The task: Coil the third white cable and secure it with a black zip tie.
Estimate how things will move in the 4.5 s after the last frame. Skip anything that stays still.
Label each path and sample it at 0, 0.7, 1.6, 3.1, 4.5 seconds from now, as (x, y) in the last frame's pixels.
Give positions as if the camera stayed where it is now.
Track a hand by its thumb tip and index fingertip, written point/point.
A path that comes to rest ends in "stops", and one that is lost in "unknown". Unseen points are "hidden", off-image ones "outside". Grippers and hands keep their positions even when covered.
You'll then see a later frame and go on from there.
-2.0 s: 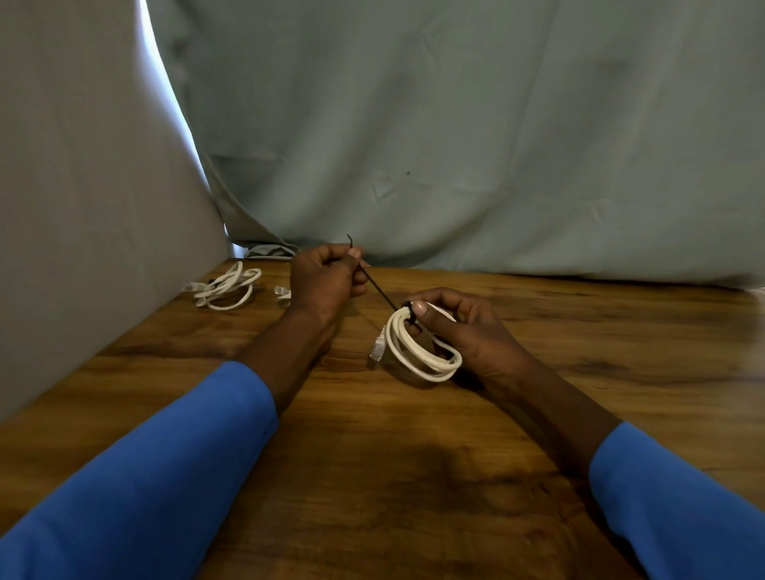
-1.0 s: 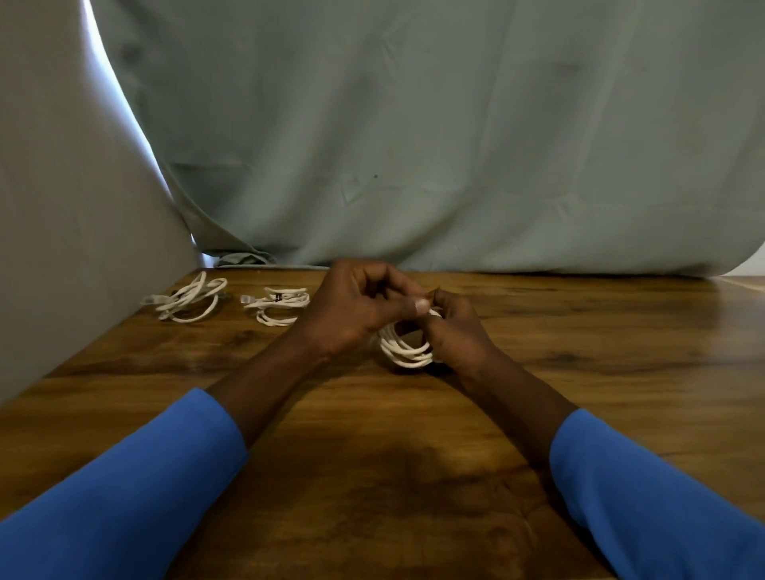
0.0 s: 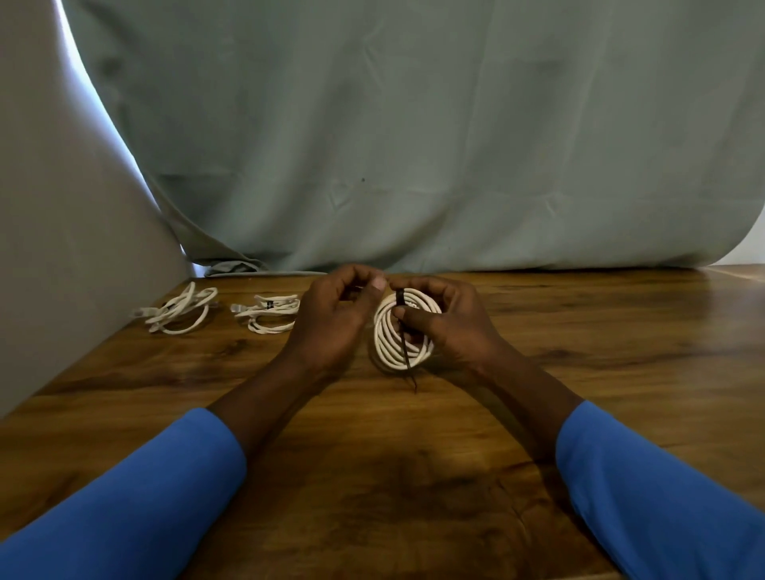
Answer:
black zip tie: (400, 301) (394, 311) (387, 306) hidden (372, 303)
left hand: (381, 283)/(386, 278) (380, 321)/(396, 322) (360, 297)/(359, 301) (393, 297)/(397, 298) (387, 317)/(384, 297)
right hand: (400, 312)/(395, 289) (394, 324)/(388, 306) (378, 326)/(373, 312) (395, 306)/(381, 289) (394, 338)/(381, 329)

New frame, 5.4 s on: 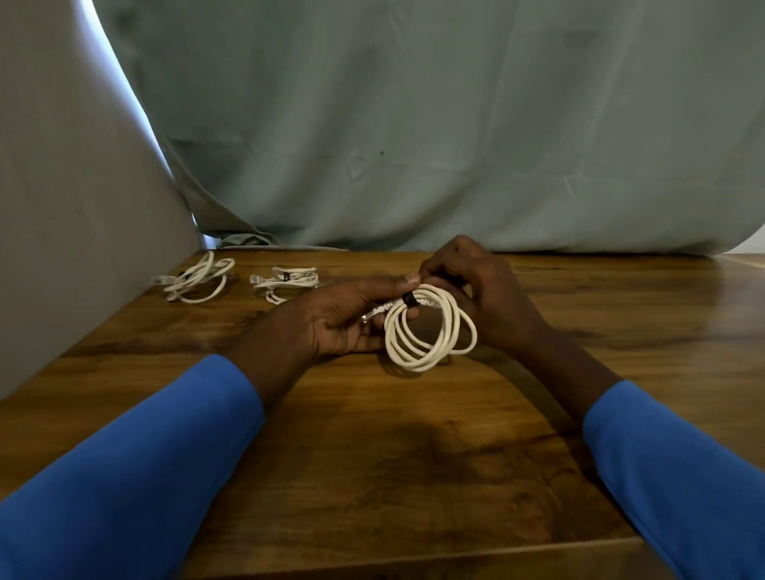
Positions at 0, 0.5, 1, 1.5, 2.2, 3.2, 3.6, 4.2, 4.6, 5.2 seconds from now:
coiled white cable: (427, 326) (432, 303) (422, 313) (449, 294) (462, 287) (451, 286) (445, 291) (442, 294) (437, 305) (439, 319)
black zip tie: (409, 299) (413, 281) (406, 278) (430, 254) (441, 247) (437, 243) (431, 249) (426, 252) (416, 269) (409, 288)
left hand: (419, 289)/(424, 297) (424, 264)/(423, 273) (411, 266)/(405, 277) (420, 241)/(412, 259) (422, 246)/(408, 237) (410, 239)/(385, 229) (407, 245)/(420, 228) (405, 255)/(418, 250) (403, 270)/(408, 260) (408, 300)/(402, 289)
right hand: (423, 279)/(420, 275) (421, 289)/(424, 255) (405, 287)/(400, 284) (432, 263)/(416, 257) (441, 255)/(428, 258) (435, 257)/(428, 253) (429, 252)/(415, 254) (432, 268)/(426, 258) (421, 281)/(417, 268) (414, 302)/(406, 289)

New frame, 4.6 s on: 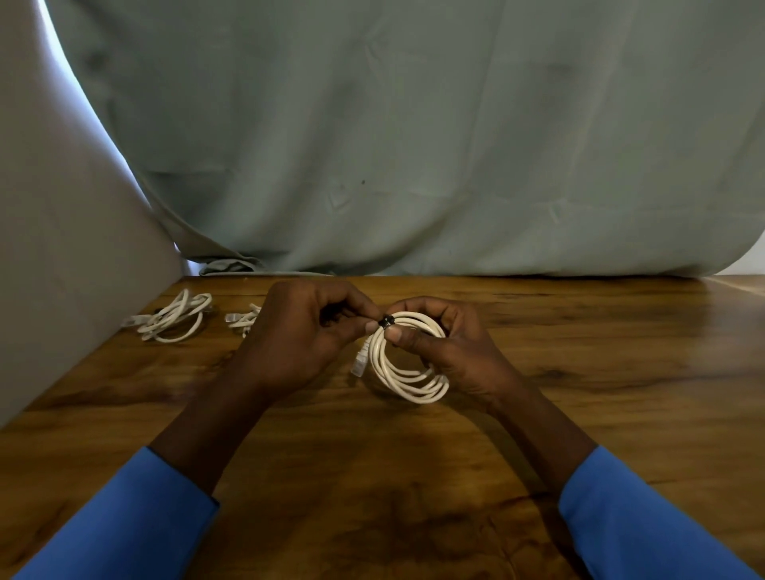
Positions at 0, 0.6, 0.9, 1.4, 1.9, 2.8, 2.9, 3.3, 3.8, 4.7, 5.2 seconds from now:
coiled white cable: (408, 358) (407, 378) (408, 368) (407, 373) (411, 380) (401, 383) (400, 381) (399, 379) (402, 387) (404, 369) (405, 378)
black zip tie: (386, 322) (376, 346) (383, 333) (383, 338) (385, 349) (383, 344) (384, 342) (384, 342) (382, 352) (387, 333) (384, 344)
left hand: (373, 324)/(377, 314) (372, 366)/(370, 345) (378, 344)/(373, 344) (369, 345)/(377, 315) (375, 362)/(368, 342) (374, 331)/(381, 324) (370, 337)/(382, 334) (370, 348)/(371, 346) (372, 357)/(373, 348) (370, 329)/(356, 326) (375, 350)/(374, 332)
right hand: (391, 334)/(389, 317) (381, 360)/(374, 344) (385, 347)/(382, 333) (386, 354)/(382, 339) (387, 361)/(380, 346) (387, 359)/(379, 348) (389, 355)/(380, 342) (389, 356)/(383, 340) (384, 368)/(382, 349) (393, 342)/(384, 337) (390, 353)/(383, 342)

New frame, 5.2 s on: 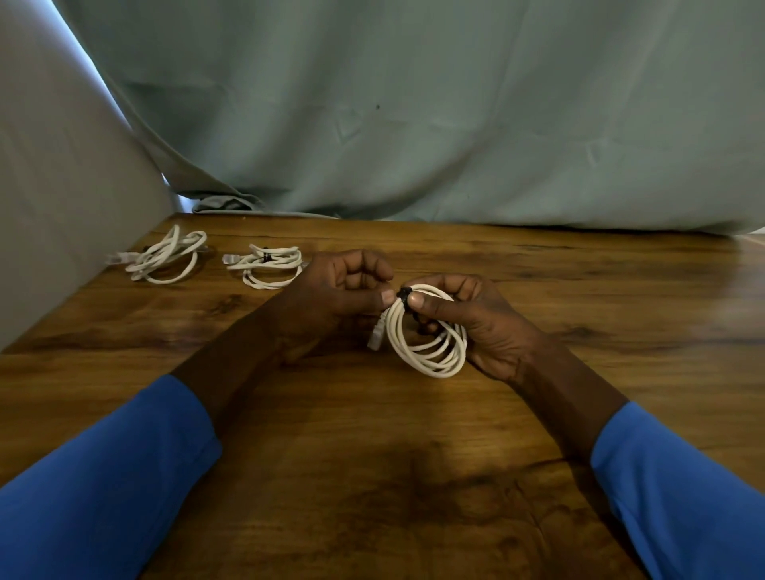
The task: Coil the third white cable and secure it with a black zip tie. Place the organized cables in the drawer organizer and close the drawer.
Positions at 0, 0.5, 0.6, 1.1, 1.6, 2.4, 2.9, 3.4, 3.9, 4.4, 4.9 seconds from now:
coiled white cable: (424, 331) (421, 334) (418, 325) (389, 292) (378, 273) (363, 276) (363, 276) (395, 282) outside hidden outside
coiled white cable: (268, 267) (268, 267) (268, 267) (268, 267) (268, 267) (268, 267) (268, 267) (296, 274) outside hidden outside
black zip tie: (404, 293) (402, 294) (403, 286) (388, 259) (368, 254) hidden hidden hidden hidden hidden hidden
left hand: (393, 300)/(391, 280) (390, 299)/(392, 289) (393, 287)/(392, 282) (378, 274)/(370, 266) (363, 225)/(357, 261) (300, 319)/(269, 261) (299, 293)/(269, 228) (316, 299)/(296, 264) outside unknown
right hand: (412, 303)/(402, 291) (409, 307)/(402, 299) (407, 298)/(404, 294) (398, 270)/(403, 257) (390, 280)/(404, 249) (380, 313)/(390, 254) (363, 301)/(379, 229) (392, 297)/(405, 276) outside unknown

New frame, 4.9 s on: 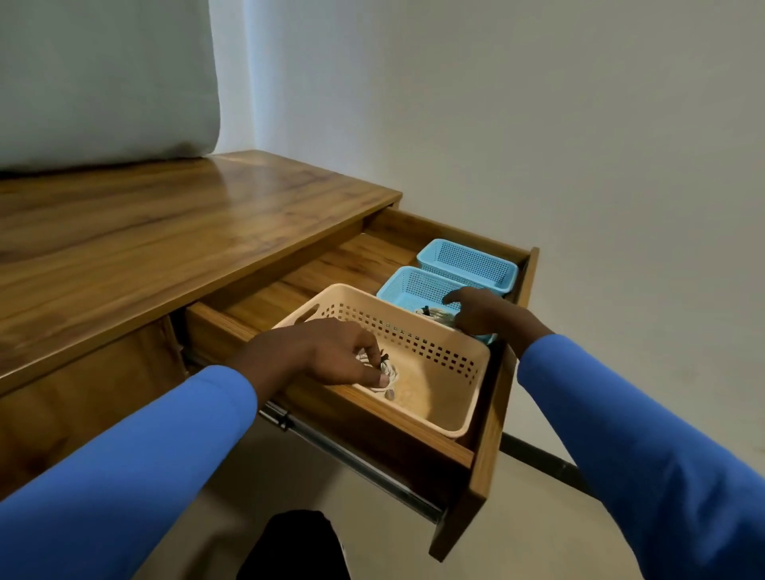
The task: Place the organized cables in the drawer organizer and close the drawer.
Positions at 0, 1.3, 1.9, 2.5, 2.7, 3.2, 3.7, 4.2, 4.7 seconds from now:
loosely coiled white cable: hidden hidden outside (438, 265) (472, 252) (480, 267) (502, 288) stops
wooden drawer: (382, 341) (382, 341) (382, 341) (382, 341) (382, 341) (382, 341) (382, 341) (362, 330) (321, 278)
right hand: (455, 318)/(443, 298) outside outside (463, 266)/(462, 263) (488, 257)/(491, 257) (494, 255)/(495, 259) (517, 375)/(520, 355) (435, 341)/(425, 333) (289, 278)/(319, 275)

